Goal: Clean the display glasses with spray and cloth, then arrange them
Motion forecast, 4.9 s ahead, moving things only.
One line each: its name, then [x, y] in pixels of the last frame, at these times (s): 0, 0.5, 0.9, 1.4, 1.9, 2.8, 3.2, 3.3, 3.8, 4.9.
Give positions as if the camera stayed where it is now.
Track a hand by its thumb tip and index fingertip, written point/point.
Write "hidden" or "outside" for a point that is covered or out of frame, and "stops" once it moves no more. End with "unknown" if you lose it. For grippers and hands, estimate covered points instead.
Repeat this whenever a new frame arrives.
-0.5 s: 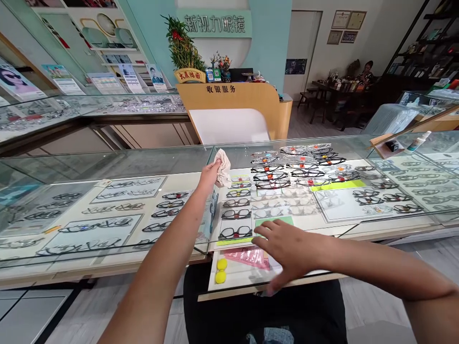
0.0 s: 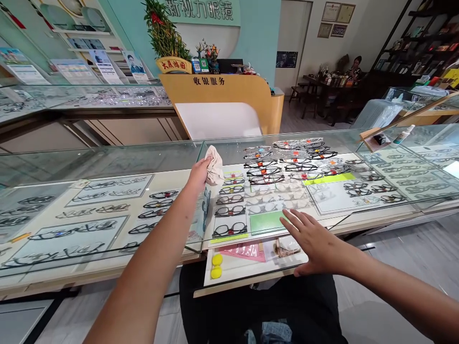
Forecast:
pale pink cleaning cloth: [214, 165] [211, 165] [202, 161] [195, 160] [185, 162] [175, 166] [174, 165] [175, 164] [175, 166] [177, 163]
bunch of black-framed eyeglasses: [230, 220] [230, 220] [230, 220] [224, 222] [221, 223] [217, 197] [218, 182] [217, 181] [214, 180] [227, 181]
left hand: [214, 157]/[212, 159] [209, 155]/[208, 162] [198, 154]/[197, 162] [188, 151]/[188, 160] [176, 152]/[179, 159] [161, 153]/[169, 155] [163, 156]/[168, 154] [164, 157]/[168, 154] stops
right hand: [296, 277]/[279, 220] [236, 249]/[234, 245] [232, 232]/[232, 224] [228, 226]/[230, 227] [226, 231]/[227, 232] [223, 202]/[224, 206] [221, 186]/[223, 187] [221, 185]/[222, 186] [213, 186]/[213, 182] [225, 202]/[227, 195]

